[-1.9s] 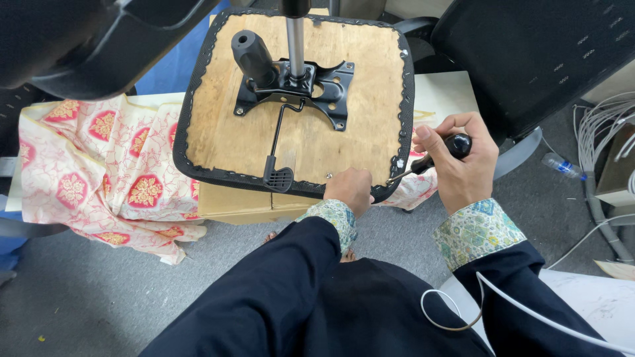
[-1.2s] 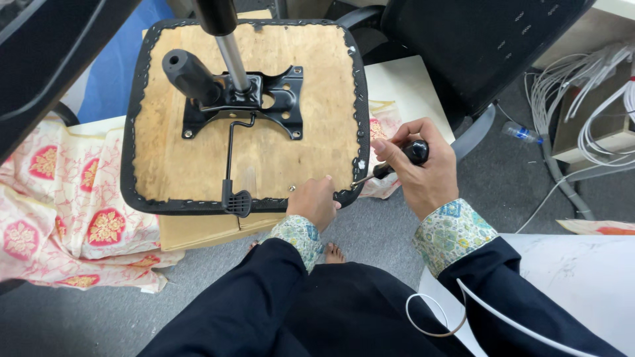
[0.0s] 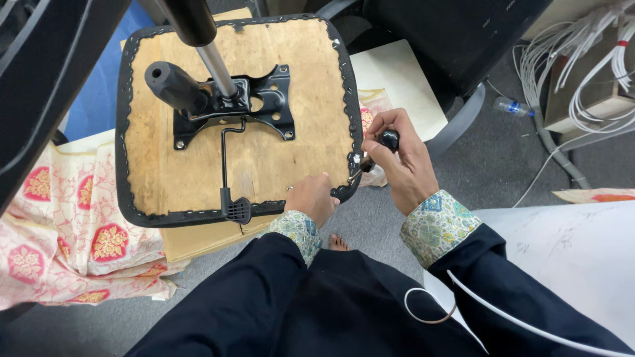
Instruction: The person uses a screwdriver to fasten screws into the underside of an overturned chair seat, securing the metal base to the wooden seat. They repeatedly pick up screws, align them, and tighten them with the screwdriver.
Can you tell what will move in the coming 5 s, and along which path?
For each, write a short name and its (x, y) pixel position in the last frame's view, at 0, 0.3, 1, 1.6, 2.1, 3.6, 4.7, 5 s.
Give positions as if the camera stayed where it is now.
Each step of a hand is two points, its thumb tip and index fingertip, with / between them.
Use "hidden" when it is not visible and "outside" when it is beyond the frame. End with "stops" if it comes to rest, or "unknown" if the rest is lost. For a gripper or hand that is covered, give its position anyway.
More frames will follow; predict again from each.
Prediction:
black-handled screwdriver: (373, 158) (373, 155) (379, 146) (382, 142) (386, 152) (392, 154) (381, 155) (376, 151)
left hand: (337, 202)/(323, 193) (338, 202)/(324, 194) (338, 201)/(326, 189) (340, 201)/(328, 185) (342, 200)/(329, 184) (302, 172)/(317, 176) (319, 157)/(323, 189) (326, 157)/(325, 190)
right hand: (362, 137)/(372, 133) (350, 153)/(372, 140) (367, 137)/(385, 120) (378, 129)/(379, 110) (361, 129)/(386, 131) (380, 134)/(397, 124) (367, 132)/(375, 130) (369, 138)/(374, 131)

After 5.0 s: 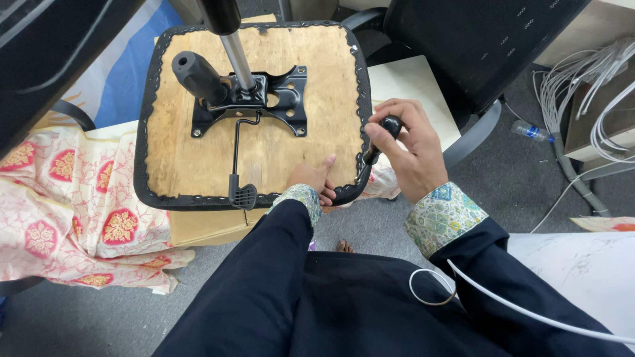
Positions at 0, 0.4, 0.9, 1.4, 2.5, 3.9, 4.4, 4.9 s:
right hand: (371, 131)/(377, 126) (359, 127)/(375, 124) (356, 136)/(381, 123) (360, 127)/(371, 123) (367, 127)/(367, 119) (363, 125)/(377, 126) (350, 134)/(379, 122) (368, 116)/(369, 114)

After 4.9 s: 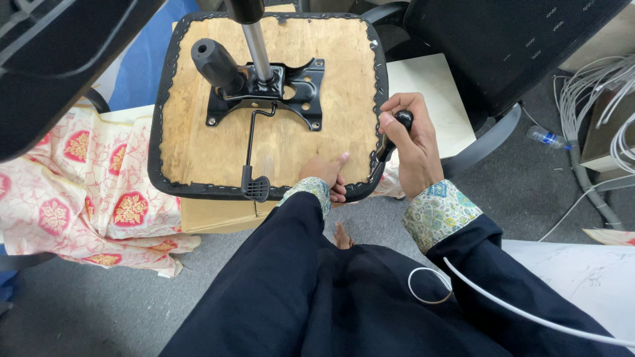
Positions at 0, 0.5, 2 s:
right hand: (383, 113)/(384, 111) (365, 114)/(396, 117) (376, 130)/(402, 126)

